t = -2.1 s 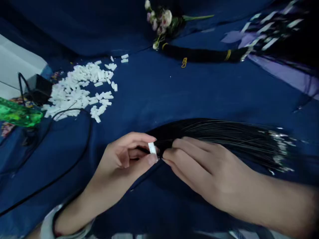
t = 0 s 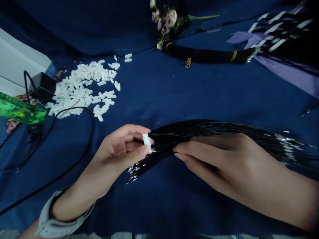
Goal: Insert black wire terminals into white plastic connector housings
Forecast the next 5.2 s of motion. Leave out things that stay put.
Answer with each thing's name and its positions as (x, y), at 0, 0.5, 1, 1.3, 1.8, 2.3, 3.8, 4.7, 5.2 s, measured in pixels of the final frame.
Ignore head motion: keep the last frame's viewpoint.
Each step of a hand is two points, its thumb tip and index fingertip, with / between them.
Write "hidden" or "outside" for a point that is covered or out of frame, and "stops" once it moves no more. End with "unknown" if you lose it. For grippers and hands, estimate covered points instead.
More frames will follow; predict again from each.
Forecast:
white plastic connector housing: (147, 143) (148, 144) (148, 145) (149, 145) (154, 151) (156, 153) (163, 191) (145, 155) (145, 157)
black wire with metal terminals: (174, 152) (173, 153) (173, 154) (173, 155) (167, 158) (165, 160) hidden hidden hidden
black wire with metal terminals: hidden hidden hidden hidden hidden hidden (151, 144) (178, 144) (174, 140)
left hand: (155, 143)/(152, 133) (155, 144)/(153, 133) (156, 145)/(153, 134) (157, 144)/(153, 134) (162, 151)/(159, 141) (164, 154)/(162, 143) (175, 203)/(173, 199) (154, 156)/(152, 146) (155, 157)/(151, 147)

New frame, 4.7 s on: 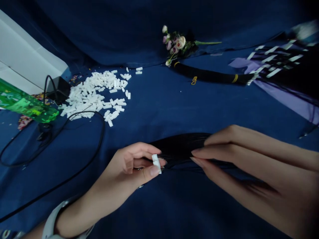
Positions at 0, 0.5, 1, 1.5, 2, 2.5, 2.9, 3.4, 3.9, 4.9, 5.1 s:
white plastic connector housing: (157, 163) (157, 165) (157, 165) (158, 165) (163, 174) (162, 176) (174, 204) (162, 177) (159, 172) stops
black wire with metal terminals: (191, 155) (186, 152) (184, 153) (185, 156) (176, 166) (173, 168) hidden hidden hidden hidden hidden
black wire with metal terminals: hidden hidden hidden hidden hidden hidden (168, 161) (201, 139) (184, 162) (181, 163) (178, 165)
left hand: (166, 165)/(162, 155) (167, 166)/(163, 156) (167, 164)/(165, 156) (169, 165)/(165, 158) (170, 175)/(171, 164) (165, 179)/(174, 165) (181, 216)/(179, 196) (171, 178)/(169, 170) (169, 174)/(163, 165) (170, 173)/(166, 166) (168, 174)/(166, 167)
right hand: (200, 155)/(194, 159) (195, 153)/(189, 154) (191, 150)/(189, 154) (195, 153)/(189, 159) (183, 166)/(182, 171) (182, 165)/(179, 175) (175, 159)/(169, 162) (209, 142)/(199, 141) (200, 164)/(190, 167) (192, 163)/(186, 165) (185, 164)/(182, 168)

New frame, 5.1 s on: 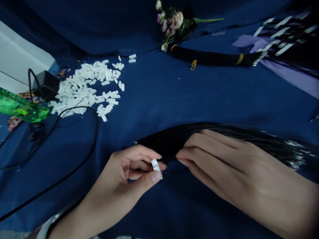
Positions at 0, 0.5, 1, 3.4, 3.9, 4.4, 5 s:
white plastic connector housing: (157, 169) (161, 177) (166, 179) (155, 162) (156, 162) (156, 163) (162, 170)
black wire with metal terminals: (176, 158) (170, 168) hidden hidden hidden hidden hidden
black wire with metal terminals: hidden hidden hidden hidden hidden (186, 151) (171, 164)
left hand: (166, 168)/(164, 161) (170, 176)/(171, 166) (169, 185)/(172, 173) (163, 156)/(161, 148) (163, 158)/(161, 150) (163, 157)/(162, 150) (169, 166)/(169, 157)
right hand: (184, 157)/(182, 161) (178, 166)/(176, 175) (180, 143)/(173, 144) unknown

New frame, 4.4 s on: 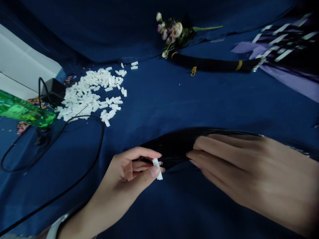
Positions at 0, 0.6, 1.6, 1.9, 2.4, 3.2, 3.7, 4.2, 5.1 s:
white plastic connector housing: (158, 169) (163, 177) (163, 177) (164, 182) (155, 169) (151, 157) (153, 159) (153, 160) (154, 162)
black wire with metal terminals: (187, 157) (172, 171) (174, 174) (173, 176) hidden hidden hidden hidden hidden
black wire with metal terminals: hidden hidden hidden hidden hidden (163, 172) (178, 165) (180, 167) (180, 164)
left hand: (164, 163)/(163, 156) (170, 172)/(170, 163) (169, 180)/(170, 166) (171, 181)/(174, 171) (162, 165)/(161, 158) (158, 158)/(157, 143) (159, 163)/(157, 147) (159, 165)/(157, 148) (161, 166)/(158, 149)
right hand: (201, 155)/(192, 161) (192, 171)/(183, 177) (186, 177)/(183, 193) (185, 180)/(192, 204) (190, 225)/(165, 204) (177, 181)/(165, 178) (191, 163)/(183, 172) (194, 160)/(187, 173) (203, 159)/(187, 171)

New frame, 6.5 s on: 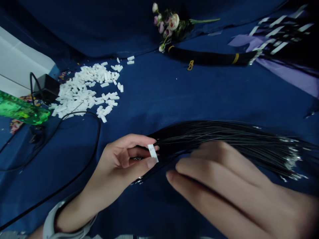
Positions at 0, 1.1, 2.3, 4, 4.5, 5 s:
black wire with metal terminals: hidden (161, 178) (177, 156) (170, 162) (158, 159) hidden
left hand: (159, 157)/(156, 143) (158, 153)/(157, 141) (155, 152)/(153, 139) (163, 159)/(156, 145) (159, 154)/(154, 140) (160, 154)/(154, 142)
right hand: (189, 178)/(172, 186) (171, 173)/(169, 179) (188, 151)/(182, 159) (182, 159)/(178, 168) (167, 180)/(162, 177) (170, 179)/(167, 180)

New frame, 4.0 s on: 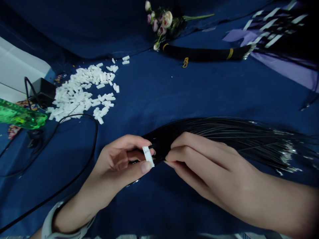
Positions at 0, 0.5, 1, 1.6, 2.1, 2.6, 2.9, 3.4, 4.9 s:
white plastic connector housing: (149, 157) (146, 150) (147, 151) (147, 151) (142, 148) (141, 151) (141, 152) (141, 152) (147, 163)
black wire with metal terminals: (165, 161) (155, 158) hidden hidden hidden hidden hidden hidden hidden
black wire with metal terminals: hidden hidden hidden (160, 192) (170, 159) (172, 158) (172, 155) (171, 157) (163, 170)
left hand: (158, 158)/(150, 145) (154, 153)/(149, 139) (155, 153)/(149, 141) (155, 152)/(150, 140) (148, 152)/(144, 138) (147, 151)/(144, 139) (147, 154)/(142, 140) (148, 152)/(144, 140) (162, 167)/(149, 149)
right hand: (176, 158)/(173, 167) (164, 178)/(159, 175) (166, 178)/(164, 178) (165, 177)/(169, 186) (178, 159)/(179, 166) (179, 155)/(178, 159) (178, 153)/(174, 154) (178, 151)/(175, 156) (170, 162)/(168, 173)

